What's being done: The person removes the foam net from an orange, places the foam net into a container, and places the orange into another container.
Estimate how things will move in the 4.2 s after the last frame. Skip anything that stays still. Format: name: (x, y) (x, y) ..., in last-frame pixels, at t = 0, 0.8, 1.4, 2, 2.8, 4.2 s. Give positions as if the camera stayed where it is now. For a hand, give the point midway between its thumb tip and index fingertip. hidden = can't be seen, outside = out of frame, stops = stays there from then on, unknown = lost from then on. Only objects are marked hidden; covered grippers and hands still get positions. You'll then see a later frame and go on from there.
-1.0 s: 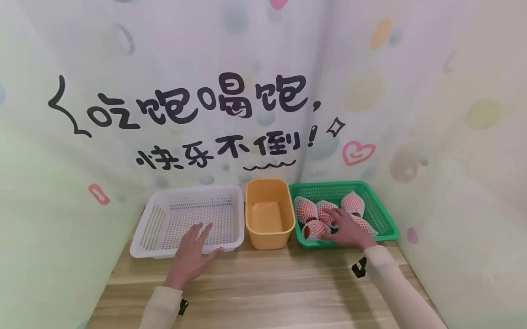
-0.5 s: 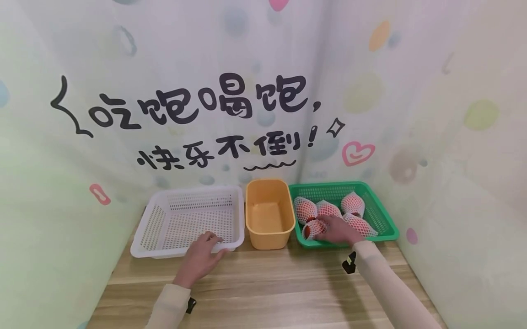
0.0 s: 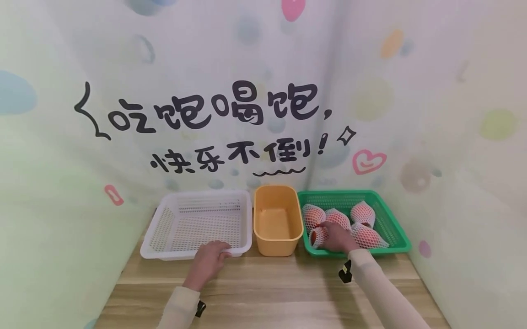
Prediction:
orange: (319, 237) (320, 237) (324, 234) (318, 235) (294, 259) (278, 286)
white foam net: (319, 237) (320, 237) (325, 234) (318, 236) (294, 260) (278, 286)
left hand: (230, 251) (230, 251) (231, 250) (231, 251) (255, 259) (275, 282)
right hand: (316, 235) (319, 236) (322, 230) (318, 232) (294, 254) (278, 278)

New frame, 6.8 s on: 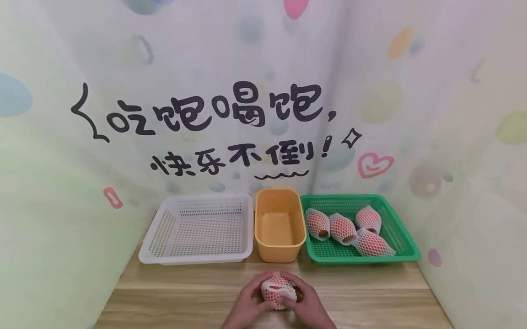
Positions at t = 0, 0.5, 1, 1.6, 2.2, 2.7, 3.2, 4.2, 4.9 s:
white foam net: (278, 292) (279, 292) (275, 289) (274, 288) (273, 280) (277, 266) (282, 232) (276, 234) (277, 237)
right hand: (279, 283) (279, 286) (278, 283) (278, 284) (280, 278) (284, 263) (290, 230) (283, 230) (283, 233)

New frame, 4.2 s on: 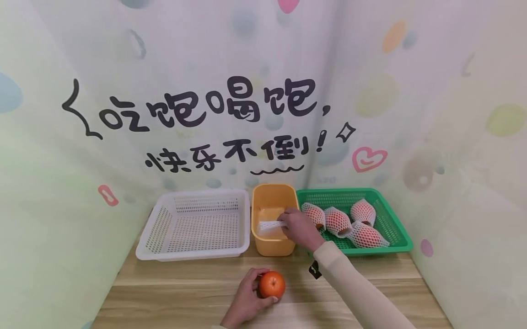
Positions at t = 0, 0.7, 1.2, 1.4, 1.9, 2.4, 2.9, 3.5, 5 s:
orange: (272, 285) (270, 285) (256, 271) (248, 262) (224, 234) (220, 220) (222, 212) (226, 210) (232, 212)
left hand: (273, 285) (272, 283) (256, 269) (247, 260) (223, 232) (220, 216) (221, 207) (224, 206) (230, 207)
right hand: (279, 224) (279, 228) (275, 235) (271, 239) (254, 250) (236, 256) (235, 249) stops

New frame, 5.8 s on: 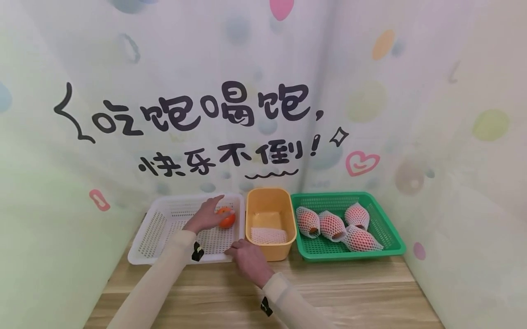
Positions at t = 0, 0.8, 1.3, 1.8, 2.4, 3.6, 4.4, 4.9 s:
left hand: (227, 203) (228, 227) (234, 250) (235, 256) stops
right hand: (229, 254) (237, 256) (264, 235) (291, 217) (307, 212) (303, 222) (305, 222) (308, 220)

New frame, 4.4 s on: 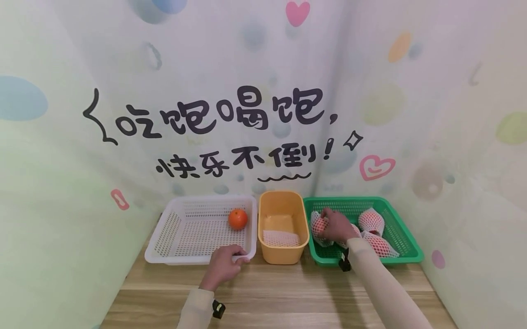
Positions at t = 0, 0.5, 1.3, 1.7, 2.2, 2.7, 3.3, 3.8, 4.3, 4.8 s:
orange: (321, 228) (323, 224) (326, 221) (326, 220) (315, 222) (293, 240) (275, 263) (275, 274) (277, 282) (277, 285)
white foam net: (320, 228) (323, 224) (326, 221) (326, 220) (315, 222) (293, 240) (275, 263) (275, 274) (277, 282) (277, 283)
left hand: (247, 258) (247, 258) (247, 256) (248, 256) (248, 246) (260, 245) (272, 258) (274, 272) (277, 278) (276, 276)
right hand: (318, 226) (321, 223) (327, 218) (329, 217) (319, 223) (297, 241) (280, 269) (279, 269) (278, 274) (278, 276)

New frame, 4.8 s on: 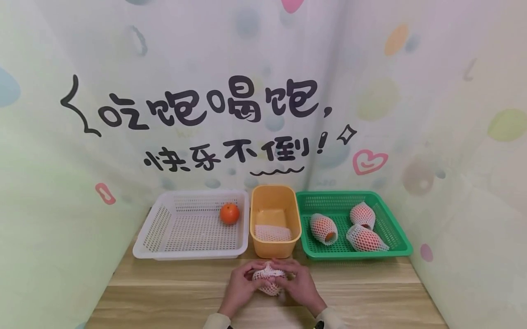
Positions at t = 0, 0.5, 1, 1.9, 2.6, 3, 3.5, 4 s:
white foam net: (269, 279) (272, 278) (272, 275) (272, 276) (271, 275) (271, 273) (272, 267) (283, 239)
right hand: (270, 271) (275, 268) (272, 271) (273, 269) (275, 270) (276, 267) (279, 260) (288, 233)

